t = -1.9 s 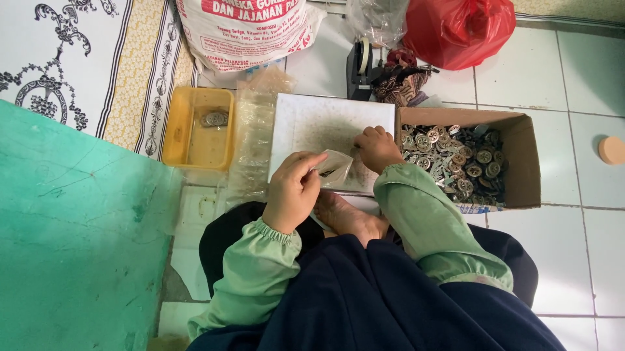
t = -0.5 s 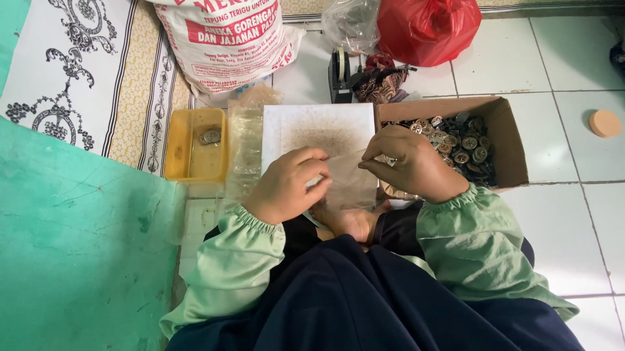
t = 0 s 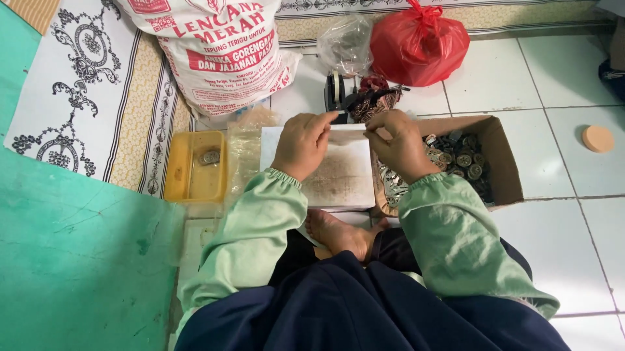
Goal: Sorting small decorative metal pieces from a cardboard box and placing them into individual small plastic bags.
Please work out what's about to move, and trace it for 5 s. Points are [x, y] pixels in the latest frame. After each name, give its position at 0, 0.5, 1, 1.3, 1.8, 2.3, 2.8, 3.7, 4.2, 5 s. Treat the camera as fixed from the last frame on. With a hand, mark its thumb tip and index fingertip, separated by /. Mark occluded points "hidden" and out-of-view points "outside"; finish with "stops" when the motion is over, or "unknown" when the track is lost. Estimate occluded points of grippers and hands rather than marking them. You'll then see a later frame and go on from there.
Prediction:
small clear plastic bag with metal pieces: [348, 151] [334, 176] stops
left hand: [327, 130]/[336, 114] [331, 213]/[331, 206] [332, 176]/[336, 157] [329, 181]/[328, 158] [335, 191]/[331, 160] [324, 202]/[327, 184] [321, 207]/[322, 187] [325, 205]/[321, 206] [325, 205]/[318, 207] [328, 209]/[333, 198]
right hand: [368, 129]/[368, 127] [363, 206]/[363, 198] [336, 180]/[336, 157] [332, 183]/[335, 159] [333, 183]/[335, 159] [332, 185]/[335, 159] [358, 202]/[340, 191] [351, 201]/[357, 202] [348, 198]/[357, 201] [346, 206]/[348, 201]

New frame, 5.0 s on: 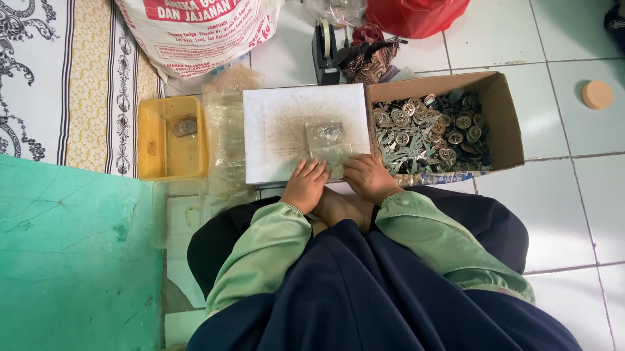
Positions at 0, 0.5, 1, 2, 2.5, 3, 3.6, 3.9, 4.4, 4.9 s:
left hand: [325, 181]/[329, 170] [321, 176]/[322, 172] [319, 168]/[323, 161] [316, 161]/[319, 153] [329, 171]/[328, 168] [329, 174]/[328, 171] [324, 161]/[321, 157] [340, 178]/[338, 160] [331, 188]/[332, 163] [329, 188]/[332, 162]
right hand: [344, 177]/[346, 172] [347, 173]/[348, 167] [345, 163]/[346, 159] [342, 160]/[343, 156] [336, 171]/[335, 160] [346, 169]/[345, 167] [345, 160]/[345, 157] [344, 159]/[345, 157] [335, 188]/[335, 161] [335, 197]/[338, 163]

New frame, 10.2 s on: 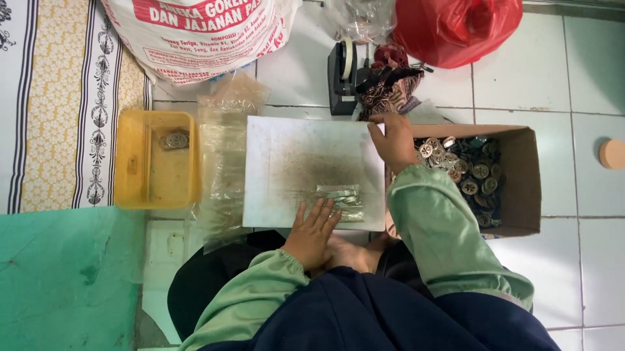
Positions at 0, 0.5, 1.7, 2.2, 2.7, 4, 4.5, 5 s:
small clear plastic bag with metal pieces: [340, 203] [344, 205] [349, 204] [346, 196] stops
strip of clear tape: hidden [346, 99] [351, 102] [354, 99] [362, 194] [357, 196] hidden hidden
left hand: [328, 250]/[337, 212] [335, 242]/[341, 214] [339, 239]/[346, 214] [338, 242]/[345, 205] [340, 237]/[346, 204] [341, 228]/[347, 201] [337, 220]/[351, 197] [333, 221]/[353, 199]
right hand: [373, 125]/[372, 116] [350, 98]/[353, 101] [353, 111]/[358, 114] [358, 102]/[367, 97] [363, 198]/[372, 187] [356, 203]/[365, 194] [354, 199]/[366, 191] [356, 203]/[376, 194]

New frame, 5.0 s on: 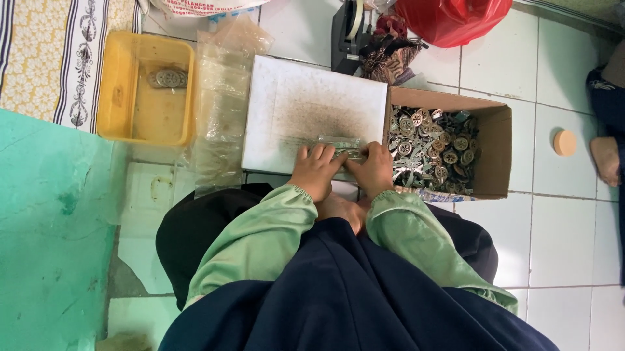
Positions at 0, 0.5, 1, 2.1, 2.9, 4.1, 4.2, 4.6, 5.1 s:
small clear plastic bag with metal pieces: [339, 152] [335, 153] [338, 155] [265, 122] [132, 68] [152, 68] stops
left hand: [324, 171]/[347, 150] [321, 169]/[346, 149] [331, 175]/[341, 149] [244, 121]/[238, 108] [71, 68]/[90, 70] [305, 208]/[304, 185] [308, 214]/[306, 193] [336, 227]/[337, 207] [364, 190]/[360, 188]
right hand: [346, 160]/[365, 154] [347, 167]/[357, 155] [345, 178]/[351, 160] [285, 123]/[282, 118] [145, 74]/[147, 62] [309, 198]/[308, 185] [311, 203]/[311, 189] [336, 205]/[339, 201] [424, 185]/[426, 174]

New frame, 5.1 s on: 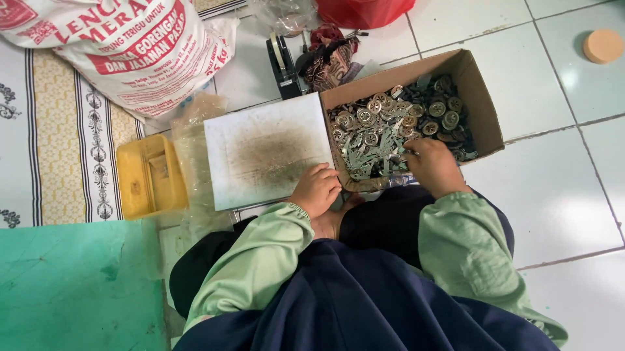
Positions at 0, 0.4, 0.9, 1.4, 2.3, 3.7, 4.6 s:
left hand: [340, 188]/[336, 187] [366, 173]/[361, 159] [365, 170]/[358, 159] [364, 169]/[356, 159] [293, 172]/[287, 153] [370, 177]/[360, 162] [302, 177]/[296, 161]
right hand: [408, 158]/[405, 146] [414, 144]/[412, 135] [391, 136]/[383, 136] [390, 131]/[387, 126] [301, 152]/[300, 148] [374, 147]/[376, 143] [317, 154]/[311, 149]

